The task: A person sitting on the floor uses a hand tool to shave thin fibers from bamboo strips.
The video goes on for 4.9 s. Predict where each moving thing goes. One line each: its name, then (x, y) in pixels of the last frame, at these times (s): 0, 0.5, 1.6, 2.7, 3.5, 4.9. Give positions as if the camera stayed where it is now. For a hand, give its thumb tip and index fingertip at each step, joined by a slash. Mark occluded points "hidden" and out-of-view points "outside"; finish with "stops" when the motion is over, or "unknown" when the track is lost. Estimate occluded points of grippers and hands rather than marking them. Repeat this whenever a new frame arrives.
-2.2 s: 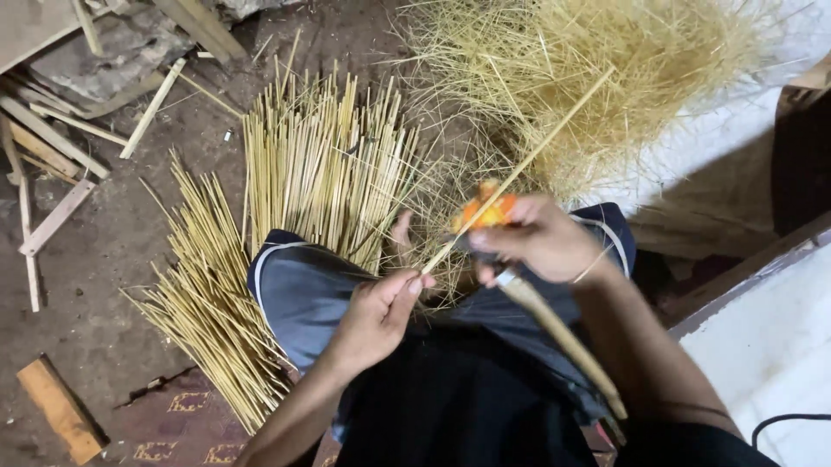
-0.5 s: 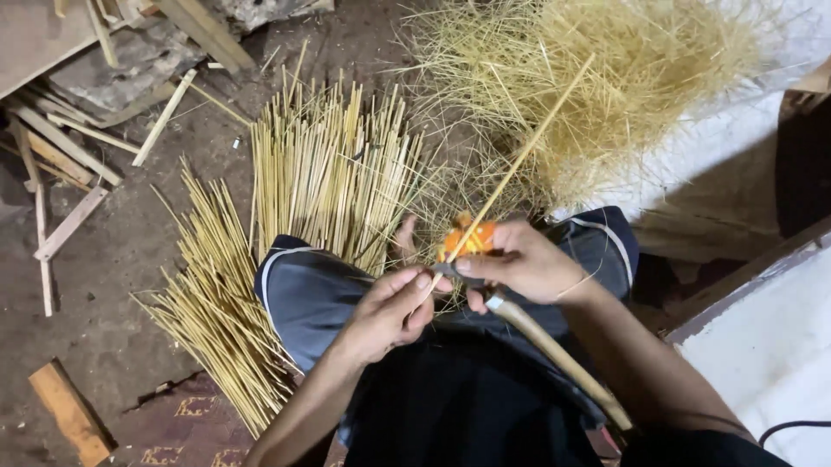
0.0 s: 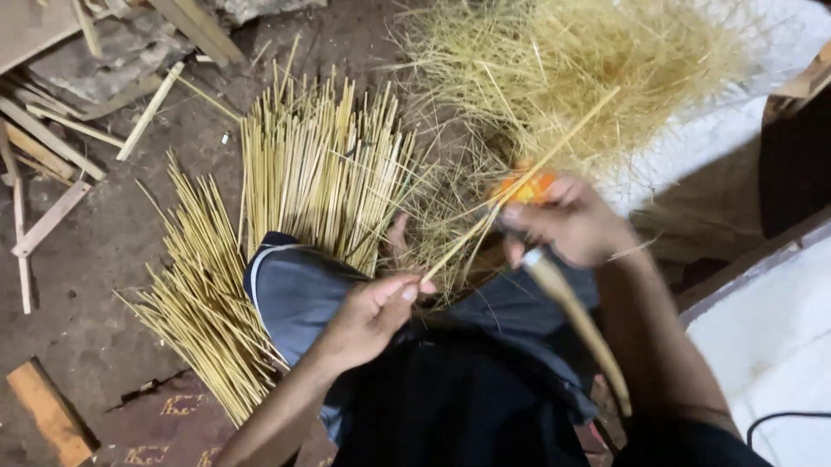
wooden-handled knife: (571, 309) (562, 314) (529, 308) (585, 316) (623, 282) (620, 276)
thin bamboo strip: (517, 185) (512, 196) (400, 239) (523, 192) (499, 218) (496, 214)
left hand: (411, 290)/(431, 293) (404, 296)/(415, 278) (446, 232)/(456, 228) (426, 279)/(435, 276) (406, 294)/(415, 295) (421, 284)/(428, 285)
right hand: (511, 210)/(508, 212) (505, 221)/(489, 209) (486, 209)/(484, 205) (552, 196)/(540, 191) (590, 163)/(589, 165) (589, 162)/(596, 179)

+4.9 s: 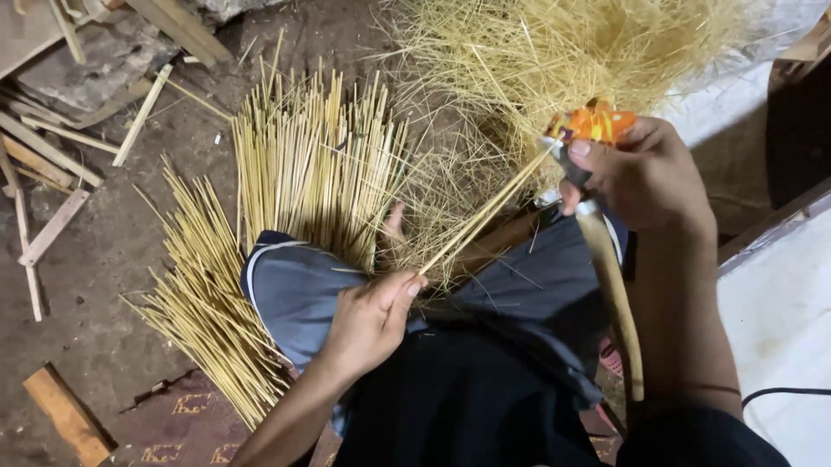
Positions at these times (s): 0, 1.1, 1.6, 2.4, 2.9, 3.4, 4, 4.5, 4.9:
wooden-handled knife: (610, 270) (535, 324) (529, 326) (602, 272) (592, 280) (524, 309) (540, 319) (559, 313) (558, 313)
thin bamboo strip: (486, 210) (489, 215) (469, 230) (438, 242) (436, 241) (371, 216) (564, 127) (552, 143) (545, 155)
left hand: (412, 284)/(420, 284) (421, 279)/(429, 264) (425, 270)/(429, 246) (401, 272)/(412, 256) (399, 263)/(406, 249) (404, 210)/(410, 191) (431, 259)/(441, 243) (429, 269)/(441, 263) (419, 270)/(430, 263)
right hand: (575, 154)/(583, 172) (475, 235)/(465, 238) (472, 249)/(453, 237) (579, 151)/(578, 171) (554, 165)/(548, 165) (482, 203)/(474, 209) (473, 224)/(461, 219) (497, 217)/(486, 218) (493, 216)/(483, 217)

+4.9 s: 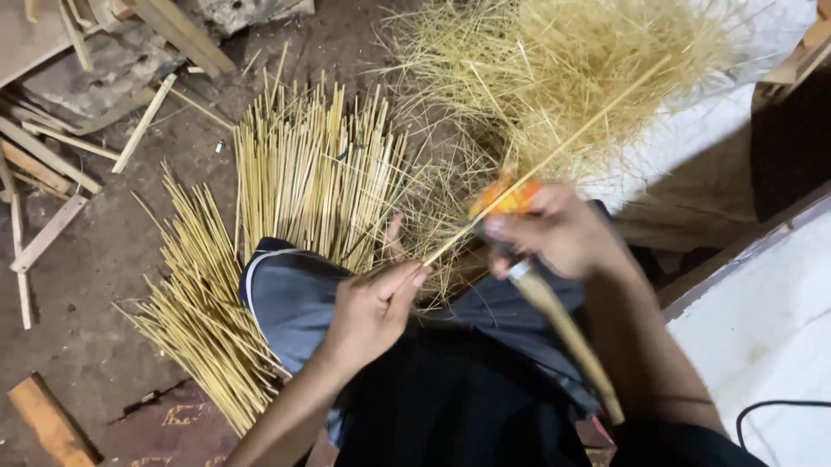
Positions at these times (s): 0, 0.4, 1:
wooden-handled knife: (556, 315) (570, 306) (581, 285)
thin bamboo strip: (543, 162) (503, 201) (476, 212)
left hand: (419, 274)/(430, 267) (415, 271)/(427, 267) (403, 288)/(409, 285)
right hand: (492, 221)/(482, 221) (515, 212)/(508, 213) (528, 184)/(532, 188)

